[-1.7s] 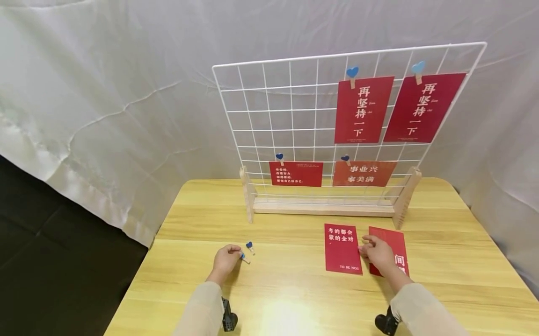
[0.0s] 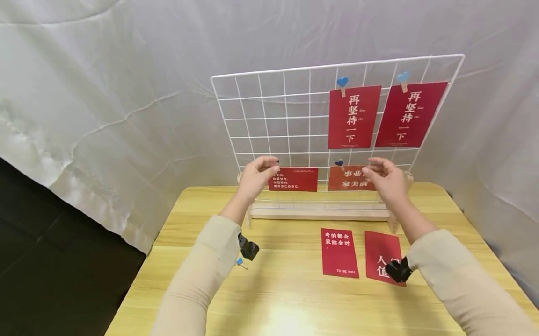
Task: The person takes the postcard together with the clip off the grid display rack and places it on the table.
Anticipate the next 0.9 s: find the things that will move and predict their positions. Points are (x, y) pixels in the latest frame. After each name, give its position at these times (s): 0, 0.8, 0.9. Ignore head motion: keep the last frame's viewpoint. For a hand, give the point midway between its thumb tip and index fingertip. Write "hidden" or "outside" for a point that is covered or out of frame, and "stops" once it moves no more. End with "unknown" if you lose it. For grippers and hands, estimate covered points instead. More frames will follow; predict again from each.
left hand: (280, 164) (312, 113) (318, 107)
right hand: (367, 164) (377, 131) (377, 129)

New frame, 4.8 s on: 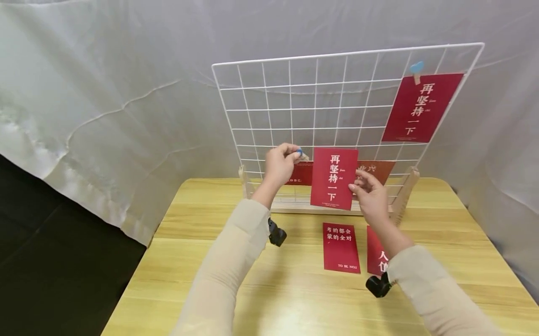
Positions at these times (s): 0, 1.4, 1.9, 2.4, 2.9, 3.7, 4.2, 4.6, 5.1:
red portrait postcard reading 再坚持一下: (334, 178) (311, 227) (309, 237) (306, 241) (308, 242) (309, 247) stops
blue heart clip: (302, 154) (253, 231) (240, 254) (235, 268) stops
left hand: (302, 152) (254, 230) (239, 250) (235, 266) (234, 269) (237, 268) (233, 266) (232, 255) (253, 227)
right hand: (353, 178) (327, 224) (324, 233) (322, 236) (322, 241) (325, 242) (323, 241) (324, 238) (338, 220)

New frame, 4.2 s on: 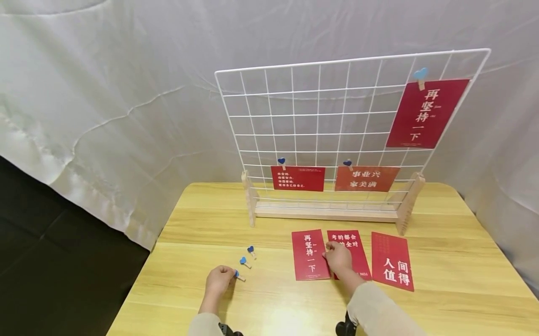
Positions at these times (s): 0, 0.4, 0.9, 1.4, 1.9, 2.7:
left hand: (235, 271) (235, 260) (256, 232) (287, 199) (326, 165) (389, 106)
right hand: (327, 247) (328, 243) (342, 226) (358, 202) (382, 177) (434, 140)

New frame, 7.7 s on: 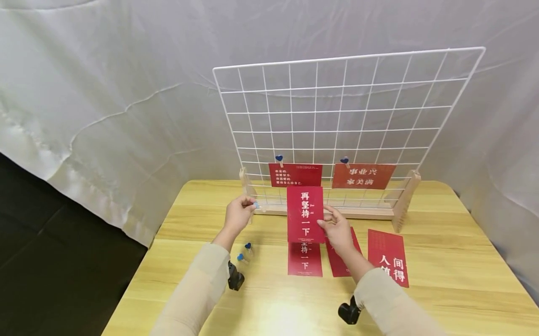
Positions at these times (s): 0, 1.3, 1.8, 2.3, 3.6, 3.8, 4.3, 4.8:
red portrait postcard reading 再坚持一下: (306, 215) (274, 247) (271, 248) stops
light blue heart clip: (258, 206) (225, 244) (226, 246) (226, 248) (229, 249) (229, 249) hidden hidden
left hand: (257, 204) (225, 241) (225, 244) (226, 246) (236, 229) (244, 221) (263, 203) (275, 174)
right hand: (322, 213) (288, 242) (286, 243) (285, 245) (292, 231) (299, 220) (320, 197) (327, 185)

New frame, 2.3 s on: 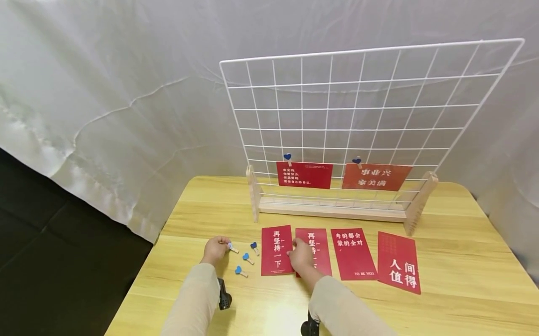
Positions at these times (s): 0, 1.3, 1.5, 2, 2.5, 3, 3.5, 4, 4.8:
left hand: (231, 245) (241, 228) (250, 220) (270, 203) (283, 173) (288, 157) stops
right hand: (292, 246) (299, 231) (307, 220) (330, 198) (338, 186) (337, 181) (333, 178) (331, 177) (331, 174)

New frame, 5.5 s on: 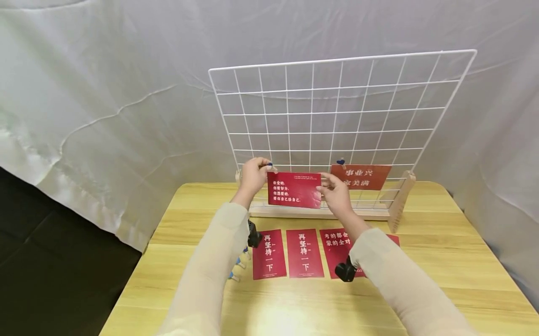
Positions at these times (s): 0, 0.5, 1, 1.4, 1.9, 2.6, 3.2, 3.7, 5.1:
red landscape postcard with small white text: (294, 189) (298, 210) (306, 227) (313, 245) (327, 268) (351, 292) (361, 305) (360, 310) (359, 312)
dark blue heart clip: (272, 167) (267, 190) (261, 221) (255, 239) (250, 258) (239, 281) (236, 287) stops
left hand: (272, 165) (268, 189) (262, 220) (257, 238) (250, 257) (240, 281) (238, 287) (238, 284) (256, 254)
right hand: (320, 180) (325, 198) (332, 214) (339, 233) (355, 254) (378, 279) (388, 290) (389, 298) (383, 272)

